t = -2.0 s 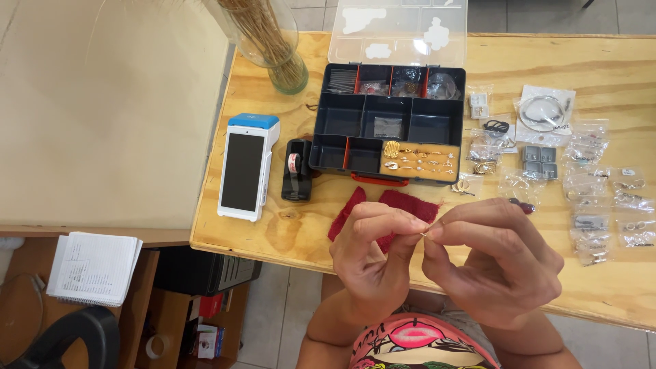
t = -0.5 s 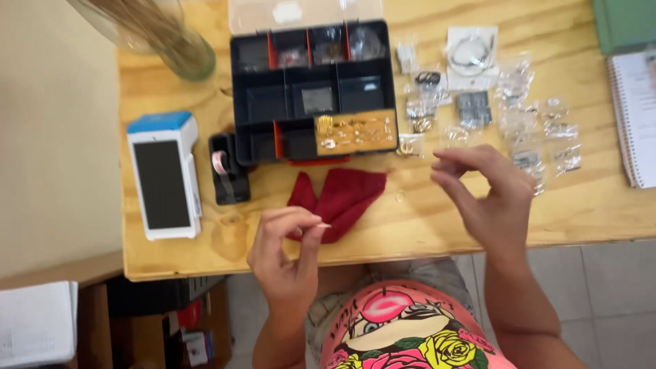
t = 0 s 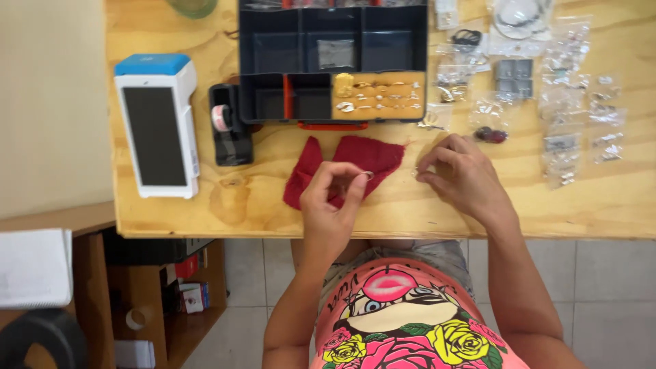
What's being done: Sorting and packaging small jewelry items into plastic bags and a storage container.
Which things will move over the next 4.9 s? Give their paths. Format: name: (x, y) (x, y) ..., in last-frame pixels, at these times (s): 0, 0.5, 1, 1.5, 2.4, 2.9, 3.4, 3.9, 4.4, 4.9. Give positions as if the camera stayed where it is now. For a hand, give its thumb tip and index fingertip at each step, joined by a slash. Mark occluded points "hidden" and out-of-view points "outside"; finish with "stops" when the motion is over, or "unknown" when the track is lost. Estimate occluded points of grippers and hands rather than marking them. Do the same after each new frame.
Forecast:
red cloth: (354, 164) (354, 164) (354, 164) (354, 164) (534, 121) (467, 152) (393, 171) (368, 177) (386, 192) (386, 192)
small hoop earring: (367, 175) (371, 157) (393, 180) (390, 185) (419, 235) (437, 266) (363, 204) (319, 169) (344, 195) hidden
small hoop earring: (417, 173) (420, 172) (423, 170) (405, 175) hidden hidden hidden (318, 169) (343, 195) hidden
left hand: (364, 175)/(362, 174) (368, 161)/(363, 156) (393, 178)/(380, 166) (394, 191)/(385, 177) (435, 214)/(426, 209) (424, 236)/(428, 241) (414, 227)/(416, 225) (318, 177)/(317, 175) (340, 195)/(342, 194) (302, 159)/(301, 154)
right hand: (423, 180)/(426, 169) (421, 180)/(425, 171) (421, 163)/(419, 161) (413, 180)/(409, 176) (450, 253)/(471, 155) (423, 351)/(358, 217) unknown

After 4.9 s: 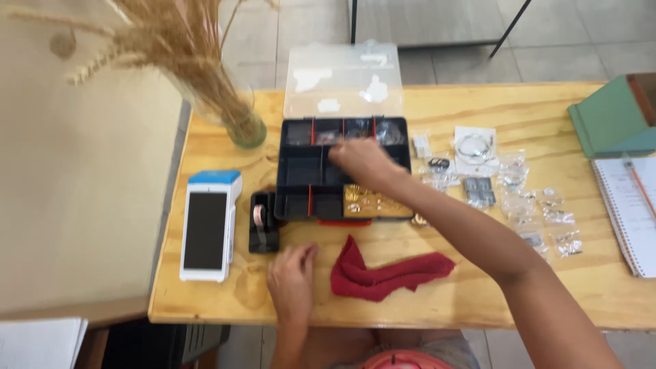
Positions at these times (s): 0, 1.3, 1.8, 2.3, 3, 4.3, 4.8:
small hoop earring: hidden hidden hidden (281, 265) (281, 265) hidden (306, 242)
small hoop earring: hidden hidden hidden (281, 265) (281, 265) hidden (306, 242)
small clear plastic bag: hidden (330, 281) (321, 291) (324, 286) (322, 258) (248, 272) (286, 254)
left hand: (317, 252)/(316, 248) (320, 268)/(323, 269) (318, 270)/(324, 274) (320, 267)/(328, 266) (332, 267)/(314, 252) (278, 274)/(258, 271) (307, 253)/(294, 251)
right hand: (349, 159)/(346, 165) (329, 267)/(321, 261) (326, 272)/(320, 269) (330, 268)/(327, 271) (327, 237)/(335, 230) (321, 243)/(321, 232) (316, 248)/(314, 238)

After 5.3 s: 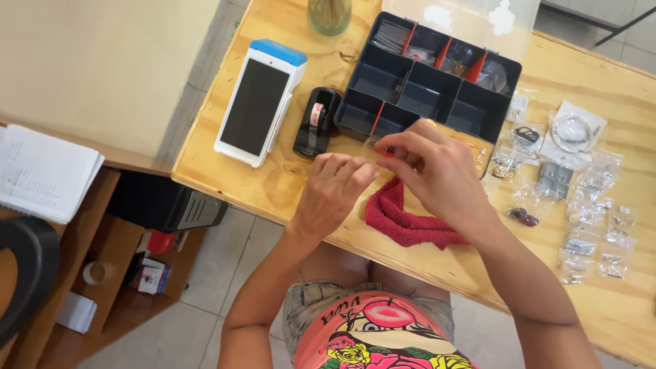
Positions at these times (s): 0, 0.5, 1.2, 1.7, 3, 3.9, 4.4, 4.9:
red cloth: (407, 225) (407, 225) (407, 225) (407, 225) (436, 220) (346, 169) stops
small hoop earring: (371, 149) (435, 198) (546, 253) (613, 287) hidden (606, 279) stops
small hoop earring: (371, 149) (434, 205) (545, 256) (613, 287) hidden (606, 279) stops
small clear plastic bag: (364, 159) (427, 202) (501, 250) (610, 287) hidden (606, 278) stops
small clear plastic bag: (458, 58) (458, 58) (458, 58) (458, 58) hidden (423, 178) (406, 195) (410, 222)
left hand: (376, 174)/(373, 167) (417, 204)/(439, 203) (508, 252)/(511, 248) (479, 235)/(477, 234) (435, 231)/(432, 214) (398, 181)/(405, 171) (394, 202)/(389, 202) (398, 221)/(388, 219)
right hand: (385, 159)/(385, 144) (442, 201)/(422, 191) (512, 255)/(526, 246) (637, 285)/(651, 288) (457, 59)/(443, 55) (428, 173)/(427, 159) (413, 220)/(426, 196) (432, 224)/(434, 211)

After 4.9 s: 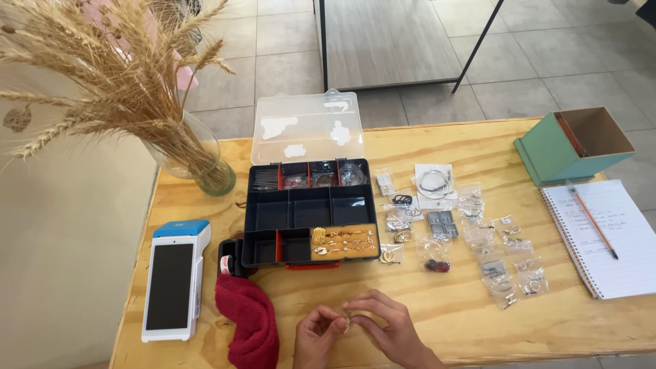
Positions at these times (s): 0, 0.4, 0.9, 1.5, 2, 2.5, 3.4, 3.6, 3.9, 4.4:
small clear plastic bag: (345, 320) (336, 318) (332, 308) (328, 296) (343, 299) (330, 257) (310, 214) stops
small gold chain: hidden hidden hidden (337, 292) (338, 300) (339, 310) (339, 310) (339, 310) (336, 309) (329, 285)
left hand: (344, 320)/(336, 322) (338, 321)/(331, 322) (336, 317)/(337, 315) (309, 297)/(309, 294) (329, 299)/(332, 294) (315, 257)/(321, 253) (307, 264)/(318, 257) (317, 298)/(323, 290) (314, 308)/(319, 302) (322, 288)/(328, 271)
right hand: (350, 318)/(346, 305) (342, 317)/(336, 308) (338, 317)/(343, 317) (337, 318)/(344, 298) (345, 299)/(343, 293) (351, 287)/(356, 267) (348, 312)/(344, 301) (347, 304)/(341, 304) (343, 298)/(347, 302) (347, 281)/(342, 271)

